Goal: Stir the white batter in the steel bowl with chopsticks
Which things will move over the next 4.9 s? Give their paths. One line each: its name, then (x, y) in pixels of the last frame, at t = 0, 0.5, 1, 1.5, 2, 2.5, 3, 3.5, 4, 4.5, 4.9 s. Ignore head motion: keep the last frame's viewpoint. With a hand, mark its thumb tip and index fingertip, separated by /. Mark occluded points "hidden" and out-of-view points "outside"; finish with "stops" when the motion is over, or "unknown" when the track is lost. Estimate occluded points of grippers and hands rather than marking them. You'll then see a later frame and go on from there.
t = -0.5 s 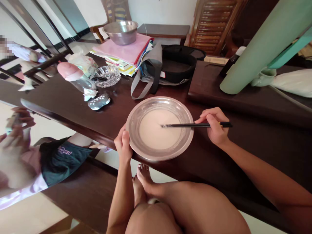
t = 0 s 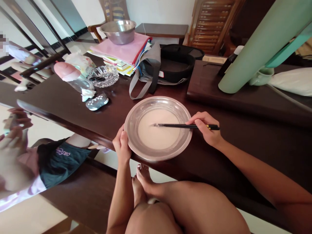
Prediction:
pair of black chopsticks: (188, 126) (195, 127) (188, 126) (194, 128) (188, 125) (193, 128) (189, 123) (193, 127) (190, 123) (189, 128) (189, 124)
right hand: (196, 120)/(192, 121) (204, 115)/(198, 118) (196, 121)/(191, 123) (204, 116)/(197, 120) (197, 120)/(193, 121) (202, 117)/(197, 119) (197, 119)/(193, 121) (201, 117)/(197, 119) (199, 118)/(194, 120) stops

